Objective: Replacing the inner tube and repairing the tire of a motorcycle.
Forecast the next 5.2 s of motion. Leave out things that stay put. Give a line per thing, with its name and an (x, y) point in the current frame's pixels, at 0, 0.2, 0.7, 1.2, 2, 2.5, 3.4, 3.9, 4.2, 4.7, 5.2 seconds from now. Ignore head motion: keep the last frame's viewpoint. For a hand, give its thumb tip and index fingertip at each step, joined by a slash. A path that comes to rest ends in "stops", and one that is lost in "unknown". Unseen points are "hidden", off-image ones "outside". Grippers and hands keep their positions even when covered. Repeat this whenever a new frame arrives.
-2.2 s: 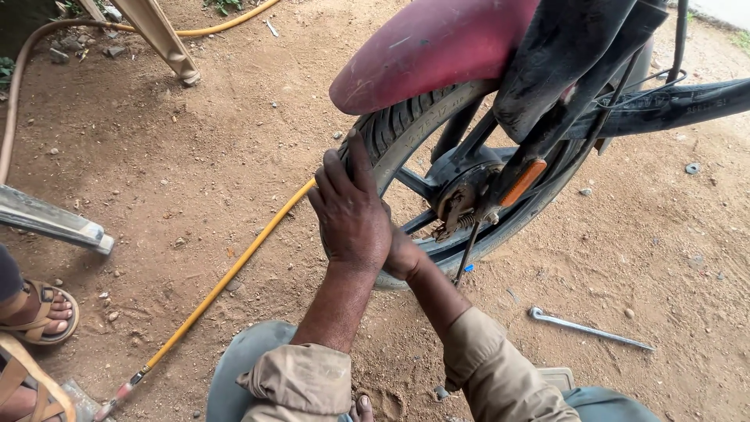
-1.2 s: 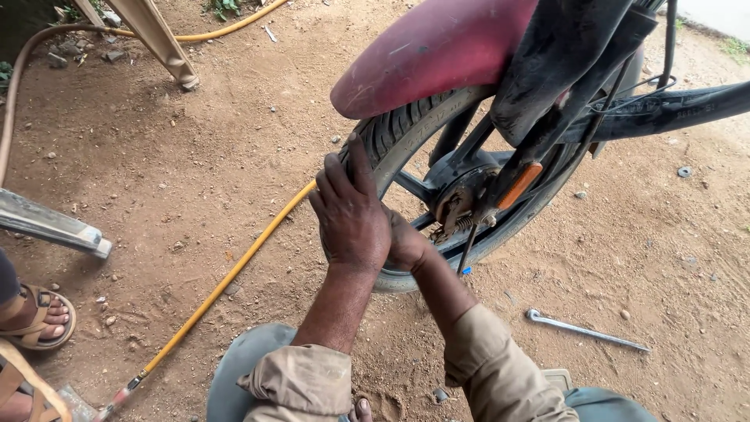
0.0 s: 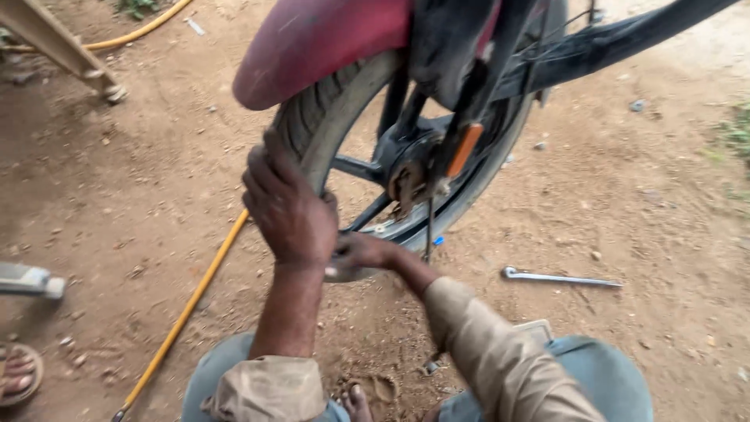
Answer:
left hand: (327, 189)/(262, 129) (330, 187)/(266, 126) (332, 190)/(268, 126) (329, 191)/(266, 126) (321, 175)/(265, 119) (323, 178)/(267, 117) (304, 180)/(272, 125) (325, 190)/(278, 127) (319, 187)/(275, 125) stops
right hand: (329, 270)/(326, 256) (369, 281)/(360, 254) (312, 270)/(313, 228) (304, 243)/(297, 218) (296, 240)/(303, 228) (368, 277)/(357, 252) (376, 284)/(366, 257) (324, 275)/(319, 235) (348, 291)/(339, 255) (343, 283)/(337, 259) (318, 240)/(309, 211)

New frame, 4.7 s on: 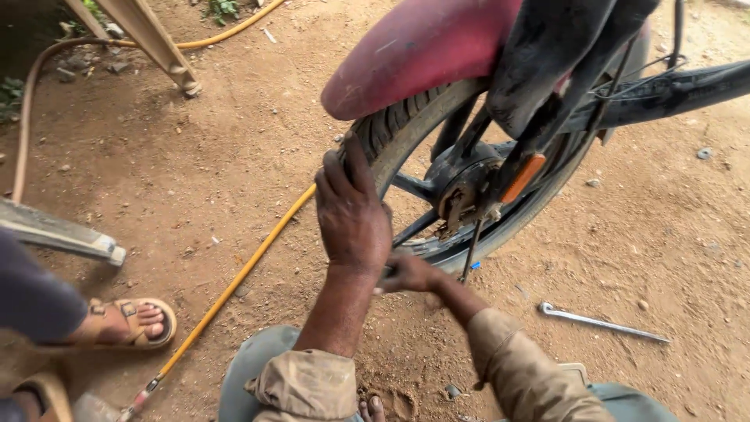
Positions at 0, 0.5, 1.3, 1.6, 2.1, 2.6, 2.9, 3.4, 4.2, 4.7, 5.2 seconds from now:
left hand: (370, 197)/(343, 136) (370, 194)/(341, 132) (369, 190)/(342, 133) (367, 192)/(343, 127) (369, 195)/(347, 130) (377, 200)/(347, 132) (379, 206)/(344, 132) (381, 203)/(347, 136) (373, 200)/(346, 133) (372, 199)/(347, 136) (391, 183)/(333, 131)
right hand: (375, 292)/(371, 268) (359, 247)/(353, 218) (343, 247)/(348, 224) (352, 254)/(349, 228) (362, 297)/(350, 271) (391, 293)/(389, 279) (351, 275)/(341, 243) (416, 304)/(405, 274) (392, 305)/(384, 279) (366, 243)/(351, 208) (377, 298)/(388, 287)

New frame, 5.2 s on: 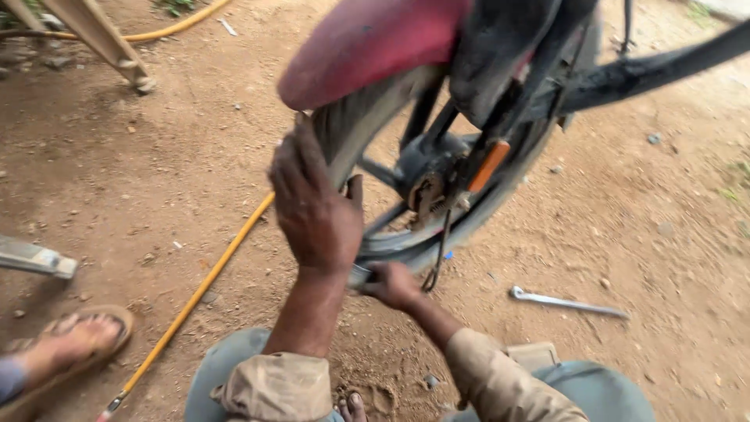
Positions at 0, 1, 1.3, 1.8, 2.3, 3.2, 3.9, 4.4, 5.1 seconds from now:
left hand: (361, 174)/(296, 121) (354, 196)/(297, 133) (357, 194)/(301, 131) (352, 194)/(304, 130) (355, 195)/(303, 131) (353, 177)/(304, 119) (337, 187)/(307, 129) stops
right hand: (354, 292)/(365, 280) (357, 298)/(355, 272) (325, 250)/(321, 227) (340, 285)/(332, 256) (382, 284)/(361, 254) (369, 292)/(370, 264) (333, 264)/(339, 223) (338, 270)/(328, 248) (348, 298)/(338, 276)

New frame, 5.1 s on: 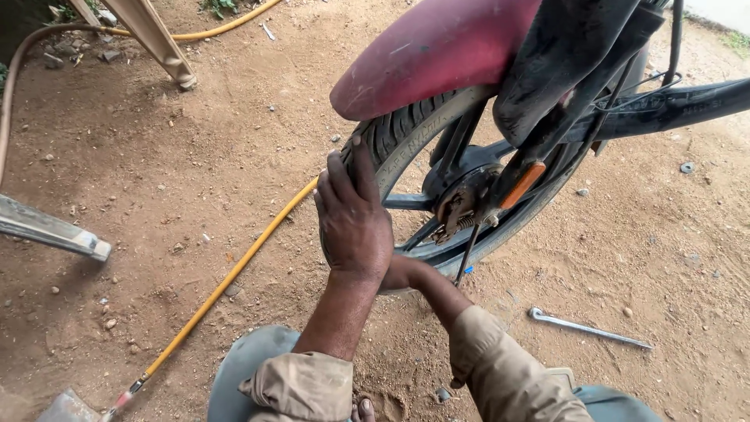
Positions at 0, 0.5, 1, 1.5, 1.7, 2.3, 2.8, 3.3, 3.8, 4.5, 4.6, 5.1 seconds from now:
left hand: (367, 197)/(351, 140) (367, 197)/(351, 139) (369, 195)/(350, 138) (379, 187)/(360, 134) (388, 190)/(358, 134) (381, 197)/(358, 134) (378, 194)/(353, 132) (378, 197)/(354, 128) (381, 187)/(355, 127) (330, 155)/(354, 176) (352, 161)/(347, 188) (376, 177)/(361, 128)
right hand: (365, 306)/(356, 283) (381, 296)/(374, 262) (352, 245)/(353, 205) (373, 300)/(381, 280) (356, 265)/(359, 262) (412, 298)/(404, 273) (354, 266)/(348, 226) (355, 252)/(353, 227) (379, 305)/(391, 286) (367, 270)/(363, 261) (381, 289)/(384, 276) (368, 289)/(378, 279)

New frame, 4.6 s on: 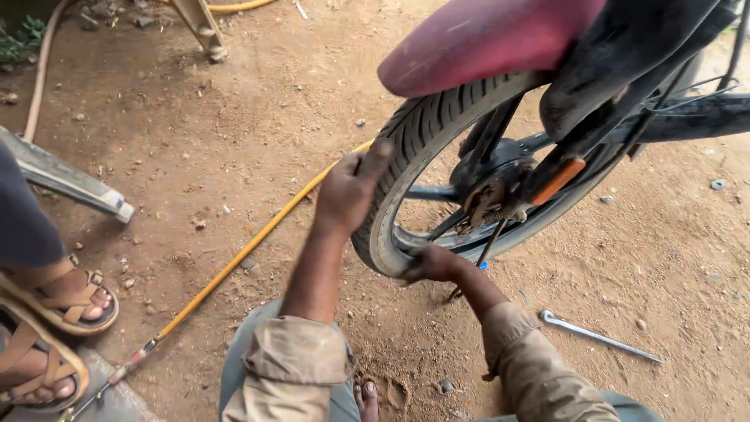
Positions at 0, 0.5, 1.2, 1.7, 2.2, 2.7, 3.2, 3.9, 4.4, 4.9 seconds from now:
left hand: (384, 150)/(374, 178) (406, 168)/(399, 116) (408, 188)/(395, 117) (414, 181)/(400, 110) (406, 179)/(390, 114) (416, 179)/(399, 112) (416, 178)/(393, 117) (414, 185)/(395, 116) (413, 180)/(392, 112) (417, 179)/(398, 112)
right hand: (396, 283)/(399, 270) (383, 281)/(394, 272) (411, 295)/(401, 257) (380, 266)/(379, 242) (377, 226)/(367, 219) (397, 300)/(411, 288) (373, 233)/(377, 216) (390, 207)/(373, 205) (366, 255)/(371, 209) (418, 289)/(419, 267)

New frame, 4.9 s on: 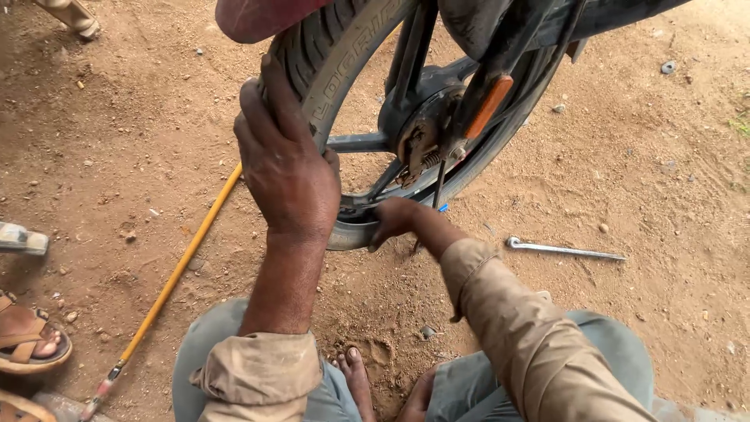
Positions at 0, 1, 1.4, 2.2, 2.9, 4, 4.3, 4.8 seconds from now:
left hand: (328, 142)/(265, 66) (344, 142)/(232, 58) (329, 133)/(241, 71) (329, 142)/(249, 70) (340, 125)/(248, 70) (321, 144)/(263, 70) (318, 144)/(263, 71) (314, 137)/(261, 67)
right hand: (372, 252)/(370, 229) (329, 257)/(341, 238) (296, 162)/(287, 151) (313, 189)/(308, 185) (331, 253)/(341, 245) (325, 255)/(311, 209) (310, 236)/(303, 181) (320, 248)/(300, 209)

